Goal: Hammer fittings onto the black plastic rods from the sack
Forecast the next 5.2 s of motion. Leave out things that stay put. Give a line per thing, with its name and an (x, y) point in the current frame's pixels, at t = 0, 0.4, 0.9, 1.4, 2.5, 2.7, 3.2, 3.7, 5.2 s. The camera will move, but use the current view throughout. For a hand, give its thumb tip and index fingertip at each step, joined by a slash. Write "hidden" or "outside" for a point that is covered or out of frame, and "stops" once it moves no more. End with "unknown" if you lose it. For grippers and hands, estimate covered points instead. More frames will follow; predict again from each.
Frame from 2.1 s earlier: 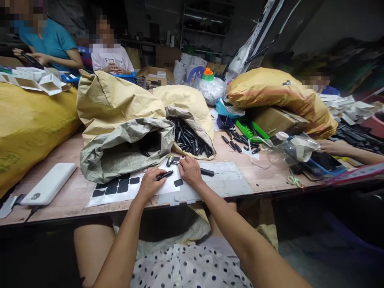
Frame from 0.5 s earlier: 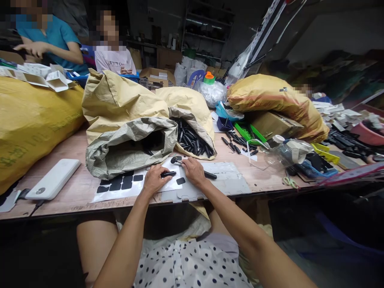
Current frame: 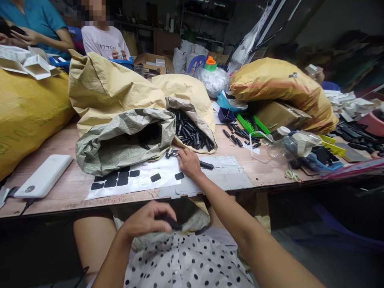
small hammer with black handle: (190, 160) (190, 160) (189, 161) (191, 161) (189, 160) (193, 164) (195, 178) (190, 178) (190, 159)
black plastic rod: (171, 222) (167, 212) hidden hidden hidden hidden hidden hidden hidden
left hand: (173, 220)/(174, 216) (168, 213)/(169, 209) (186, 202)/(184, 208) (147, 143)/(142, 144) (166, 175)/(166, 172) stops
right hand: (178, 157)/(176, 155) (178, 157)/(176, 155) (177, 157)/(175, 155) (178, 158)/(176, 156) (177, 157)/(175, 156) (181, 159)/(176, 157) (181, 173)/(176, 170) (176, 173)/(170, 170) (178, 156)/(176, 154)

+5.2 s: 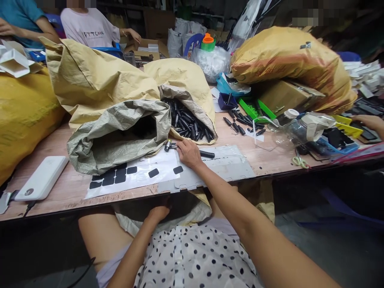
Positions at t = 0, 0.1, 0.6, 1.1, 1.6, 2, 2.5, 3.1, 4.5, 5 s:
small hammer with black handle: (190, 150) (190, 150) (189, 150) (189, 150) (189, 150) (193, 155) (196, 171) (191, 153) (187, 150) (187, 150)
black plastic rod: hidden hidden hidden (137, 134) (167, 165) (168, 162) (167, 164) (169, 164) hidden hidden
right hand: (177, 148)/(175, 147) (177, 148)/(175, 147) (177, 148)/(174, 147) (177, 148)/(174, 147) (176, 148)/(174, 146) (180, 151)/(173, 146) (182, 165)/(174, 159) (178, 150)/(173, 147) (175, 148)/(172, 146) (175, 149)/(173, 147)

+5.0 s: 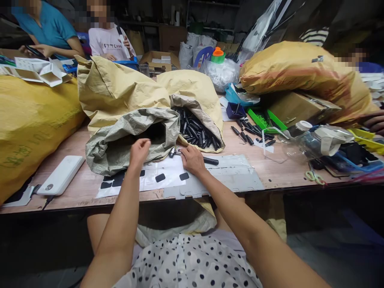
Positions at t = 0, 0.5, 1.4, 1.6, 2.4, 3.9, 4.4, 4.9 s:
small hammer with black handle: (194, 157) (193, 157) (196, 161) (200, 171) (198, 167) (194, 156) stops
left hand: (149, 142)/(151, 143) (139, 140)/(138, 139) (170, 169)/(171, 166) (171, 169)/(172, 166) (172, 169)/(173, 167) (174, 211)/(176, 209) (166, 149)/(166, 152) (152, 140)/(148, 139)
right hand: (182, 155)/(179, 153) (181, 154)/(179, 153) (183, 157)/(178, 153) (187, 166)/(179, 159) (184, 162)/(177, 157) (181, 155)/(179, 153) stops

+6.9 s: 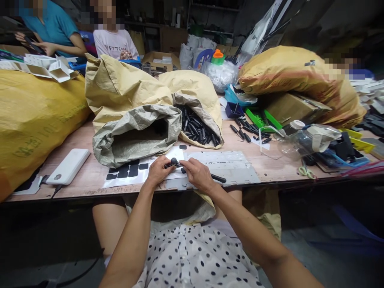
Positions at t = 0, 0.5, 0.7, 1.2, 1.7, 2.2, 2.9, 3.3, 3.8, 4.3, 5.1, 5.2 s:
small hammer with black handle: (198, 171) (196, 152) (195, 152) (195, 151) (194, 152) (194, 153) (193, 152) (197, 153) (202, 171) (197, 170) (192, 153) (192, 153)
black plastic rod: (173, 165) (175, 164) (176, 163) (176, 175) (167, 205) hidden hidden hidden hidden hidden hidden hidden
black plastic rod: hidden hidden hidden hidden hidden hidden (160, 142) (175, 167) stops
left hand: (174, 166)/(174, 167) (174, 166)/(176, 164) (173, 164)/(175, 164) (176, 177)/(176, 178) (171, 207)/(170, 210) (155, 132)/(157, 134) (163, 143)/(161, 140) (174, 168)/(174, 165) (173, 168)/(174, 165) (173, 168)/(173, 166) (174, 168)/(173, 166) (175, 172)/(174, 170)
right hand: (184, 166)/(177, 161) (184, 150)/(179, 148) (184, 149)/(180, 146) (182, 149)/(180, 147) (182, 149)/(180, 147) (182, 150)/(180, 149) (181, 149)/(179, 148) (186, 148)/(180, 144) (190, 167)/(181, 161) (184, 165)/(176, 160) (181, 151)/(178, 149) (181, 151)/(178, 149)

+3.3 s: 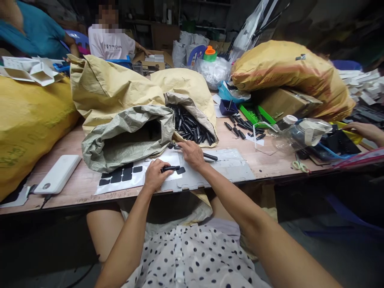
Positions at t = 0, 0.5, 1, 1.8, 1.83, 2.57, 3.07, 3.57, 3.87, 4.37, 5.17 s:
small hammer with black handle: (193, 152) (198, 171) (193, 169) (187, 152) (188, 152) (188, 153) (188, 154) (187, 153) (187, 152) (191, 154) (197, 168)
black plastic rod: hidden hidden hidden hidden hidden hidden hidden hidden (157, 149) (166, 168) (167, 166)
left hand: (169, 169)/(170, 166) (168, 169)/(170, 166) (168, 169)/(168, 167) (169, 170)/(168, 167) (170, 173)/(170, 171) (171, 201)/(173, 198) (159, 149)/(159, 154) (152, 135)/(148, 133) (160, 150)/(157, 149) (168, 169)/(168, 166) (168, 169)/(168, 166)
right hand: (181, 148)/(175, 144) (186, 167)/(176, 161) (179, 166)/(171, 161) (176, 151)/(173, 149) (176, 151)/(173, 149) (175, 151)/(173, 150) (175, 152)/(173, 150) (175, 152)/(172, 150) (175, 152)/(173, 150) (178, 153)/(174, 151) (182, 164)/(175, 160)

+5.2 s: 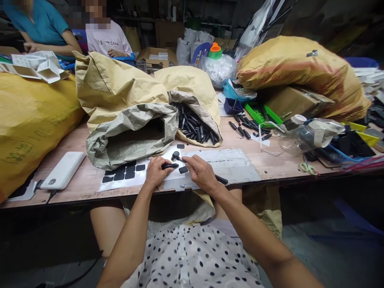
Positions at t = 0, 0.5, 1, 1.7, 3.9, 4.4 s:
small hammer with black handle: (200, 168) (193, 158) (189, 154) stops
left hand: (171, 168)/(171, 166) (170, 169)/(171, 166) (172, 173)/(172, 172) (178, 210)/(178, 207) unknown
right hand: (185, 164)/(178, 159) (180, 155)/(175, 152) (176, 152)/(173, 150) stops

